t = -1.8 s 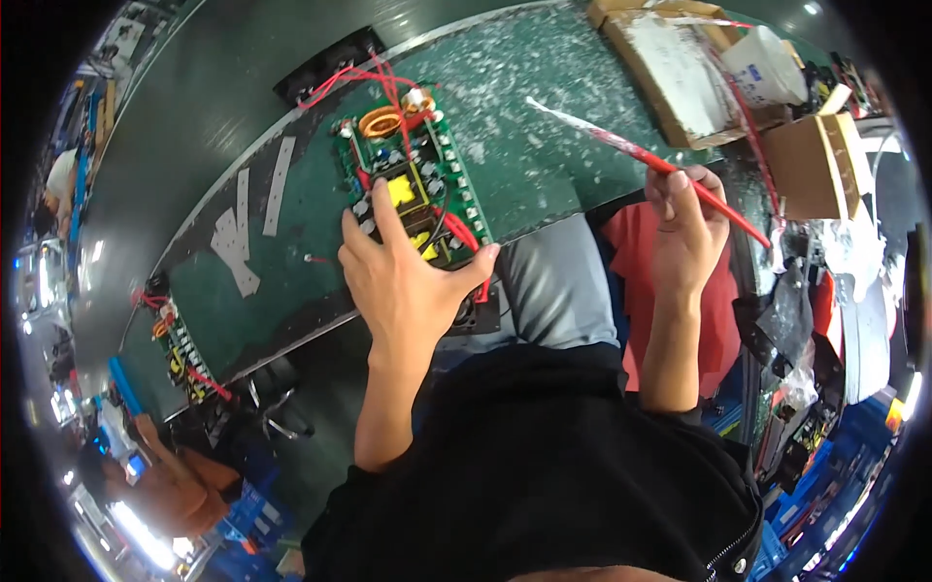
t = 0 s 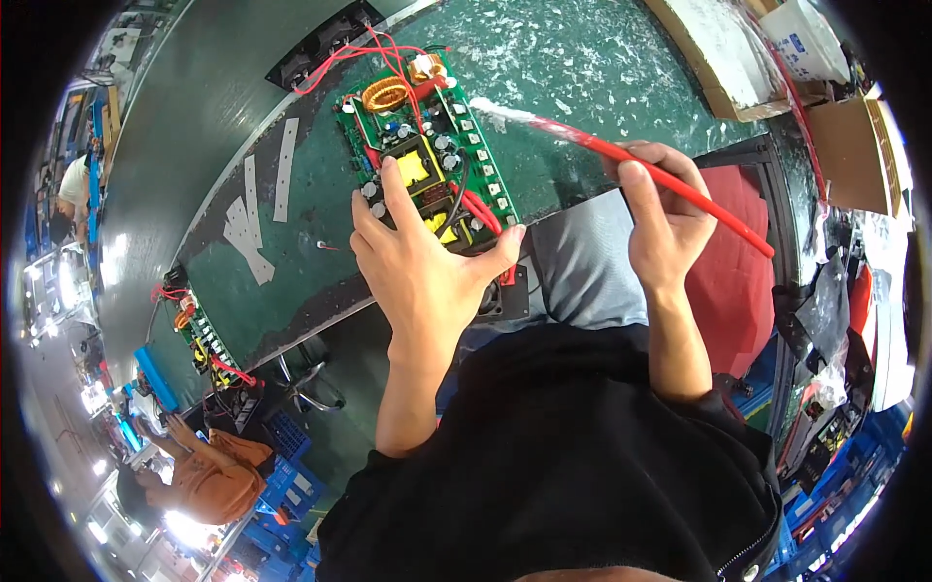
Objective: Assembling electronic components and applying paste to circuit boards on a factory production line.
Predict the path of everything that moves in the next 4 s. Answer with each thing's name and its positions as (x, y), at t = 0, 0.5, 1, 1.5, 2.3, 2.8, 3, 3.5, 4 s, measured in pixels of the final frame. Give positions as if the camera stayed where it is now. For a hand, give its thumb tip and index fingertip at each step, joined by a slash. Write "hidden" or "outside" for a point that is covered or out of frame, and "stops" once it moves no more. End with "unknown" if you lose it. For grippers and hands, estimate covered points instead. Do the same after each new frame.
red-handled paste brush: (626, 157) (622, 176) (626, 169) (626, 186) (641, 189) (632, 198) (638, 191) (631, 178) (627, 173)
right hand: (625, 167)/(629, 148) (616, 186)/(624, 162) (626, 176)/(629, 155) (627, 197)/(634, 178) (647, 202)/(658, 181) (640, 204)/(646, 188) (650, 193)/(651, 180) (653, 176)/(650, 167) (651, 164)/(644, 163)

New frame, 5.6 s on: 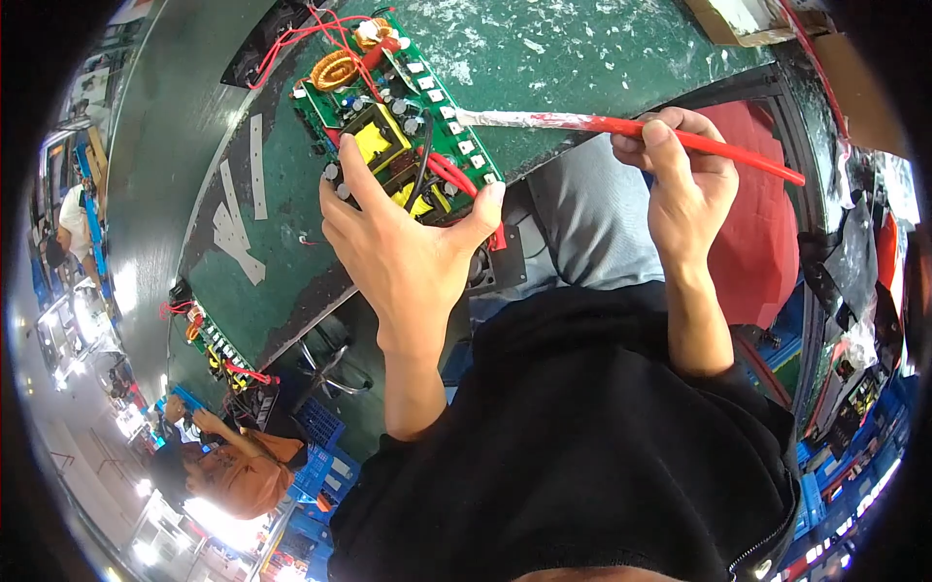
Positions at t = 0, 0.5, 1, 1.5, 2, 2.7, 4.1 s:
red-handled paste brush: (633, 129) (637, 151) (653, 159) (629, 219) (639, 222) (654, 214) (663, 243)
right hand: (659, 120)/(652, 113) (639, 153)/(647, 134) (656, 171)/(668, 146) (653, 224)/(638, 222) (659, 226)/(647, 221) (668, 222)/(663, 212) (669, 244)/(668, 235)

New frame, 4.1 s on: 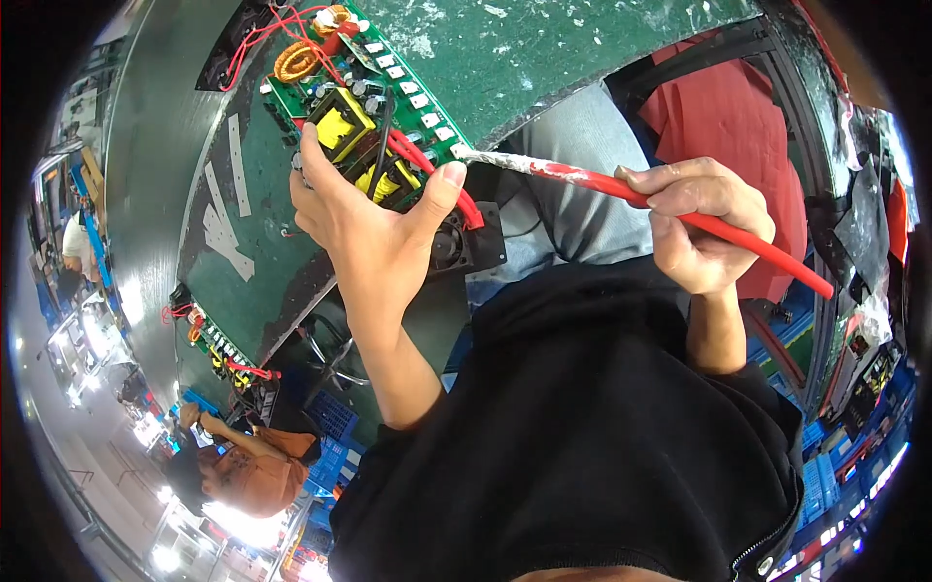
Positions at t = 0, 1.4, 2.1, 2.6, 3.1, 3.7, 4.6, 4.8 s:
green circuit board with wired black end panels: (349, 125) (352, 117) (369, 98) (313, 161) (338, 143) (351, 144) (341, 148) (344, 149)
red-handled paste brush: (648, 201) (526, 34) stops
left hand: (464, 174)/(313, 130) (325, 159)/(300, 158) (238, 99)/(222, 84) (487, 128)/(365, 18) outside outside outside outside
right hand: (660, 206)/(658, 196) (605, 63)/(606, 40) (518, 53)/(492, 52) outside (469, 210)/(491, 194) (495, 143)/(506, 127) (479, 113)/(469, 101) (480, 107)/(467, 98)

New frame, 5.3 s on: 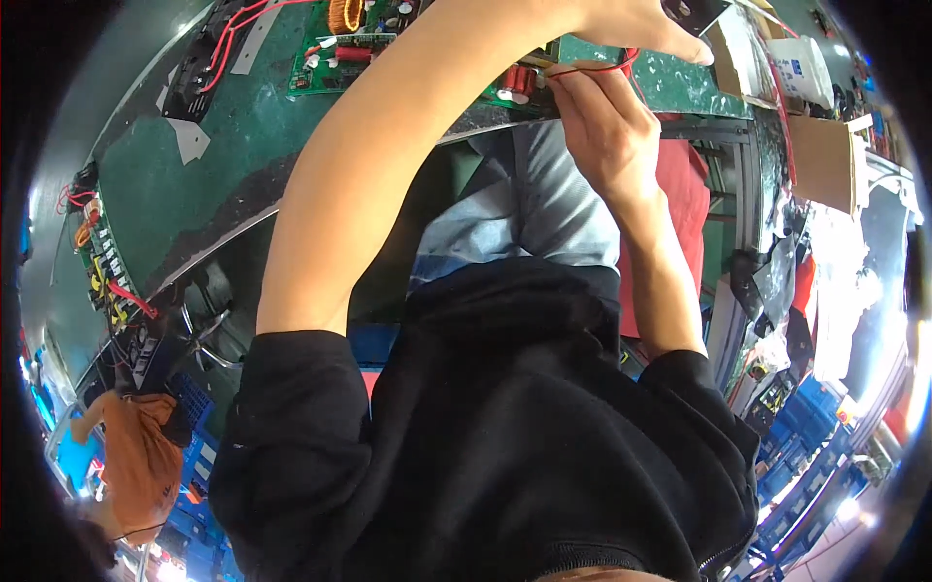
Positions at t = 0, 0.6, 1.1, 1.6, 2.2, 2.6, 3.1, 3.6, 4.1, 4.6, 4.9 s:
green circuit board with wired black end panels: (415, 44) (401, 49) (422, 47) (452, 49) (432, 46) (427, 50) (426, 51) (464, 41) (497, 24) (530, 32) (516, 30)
white glue tube: hidden hidden hidden hidden hidden hidden hidden hidden (768, 208) (749, 216) (690, 173)
left hand: (700, 47)/outside (682, 41)/(603, 1) (694, 49)/outside (696, 48)/outside (692, 43)/outside (706, 53)/(600, 0) (688, 52)/(606, 0) (649, 44)/(569, 0) (698, 21)/outside (685, 45)/(625, 7) (639, 64)/outside
right hand: (563, 82)/(560, 67) (567, 81)/(563, 73) (577, 96)/(568, 79) (635, 159)/(643, 144) (561, 92)/(560, 76) (556, 87)/(552, 71) (561, 102)/(548, 79) (706, 140)/(727, 126) (770, 201)/(782, 210) (763, 245)/(762, 225) (704, 180)/(697, 161)

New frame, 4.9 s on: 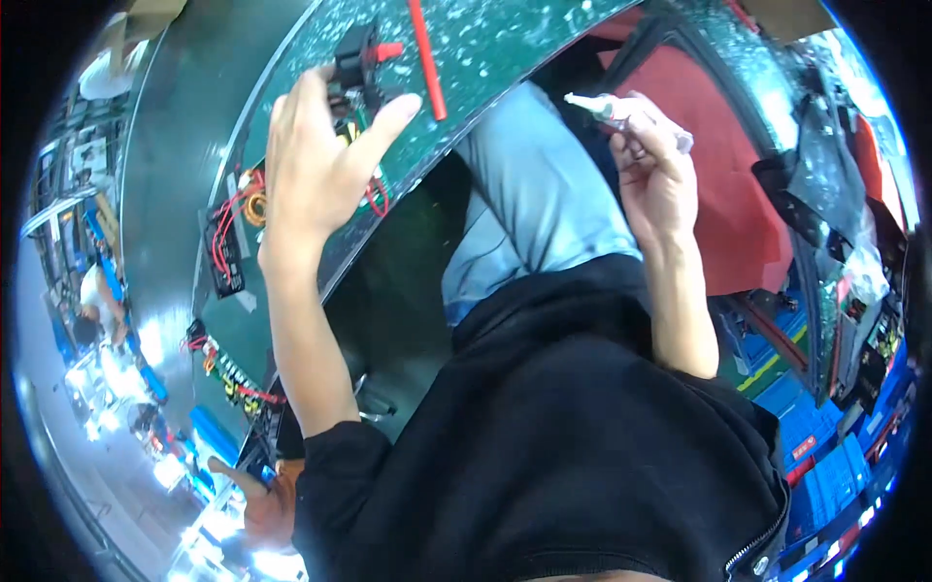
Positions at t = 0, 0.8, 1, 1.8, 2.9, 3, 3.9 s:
white glue tube: (626, 116) (791, 134) (612, 119) (457, 162) (461, 161) (461, 161) (454, 178)
left hand: (415, 106)/(350, 80) (410, 86)/(348, 70) (406, 107)/(347, 63) (341, 117)/(322, 106) (340, 118)/(315, 109) stops
right hand: (642, 116)/(631, 94) (804, 121)/(786, 109) (601, 112)/(586, 93) (431, 164)/(450, 156) (433, 165)/(452, 154) (434, 165)/(453, 152) (431, 174)/(457, 171)

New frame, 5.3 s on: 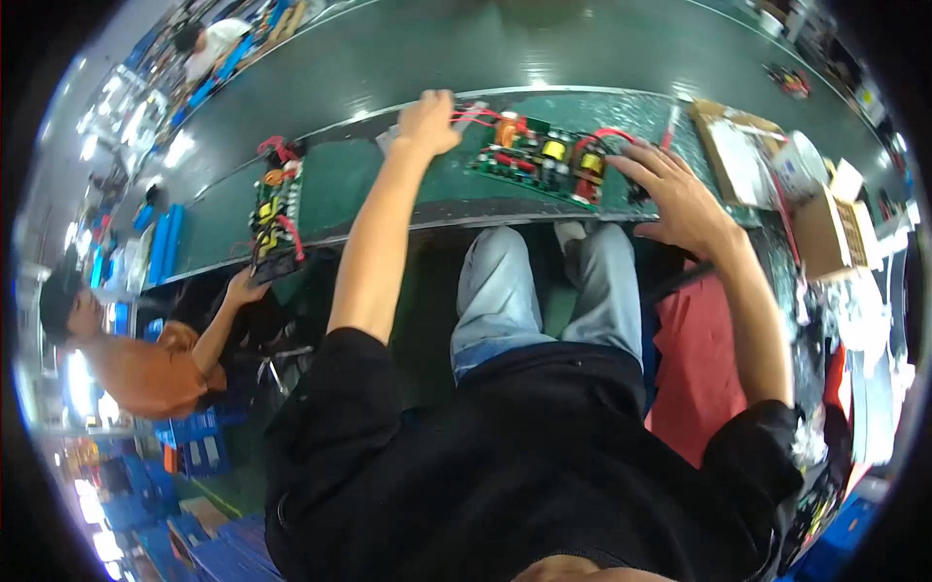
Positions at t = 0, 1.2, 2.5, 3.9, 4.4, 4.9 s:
green circuit board with wired black end panels: (546, 156) (336, 194) hidden (340, 194) stops
green circuit board with wired black end panels: (788, 81) (788, 81) (779, 79) (563, 132) stops
left hand: (458, 124)/(448, 95) (349, 120)/(353, 84) (636, 97)/(624, 94) (538, 123)/(508, 114) (567, 141)/(522, 131) (569, 143)/(523, 136)
right hand: (657, 221)/(638, 157) (345, 268)/(347, 226) (761, 80)/(770, 86) (619, 166)/(615, 168) (593, 176)/(597, 180) (594, 166)/(600, 178)

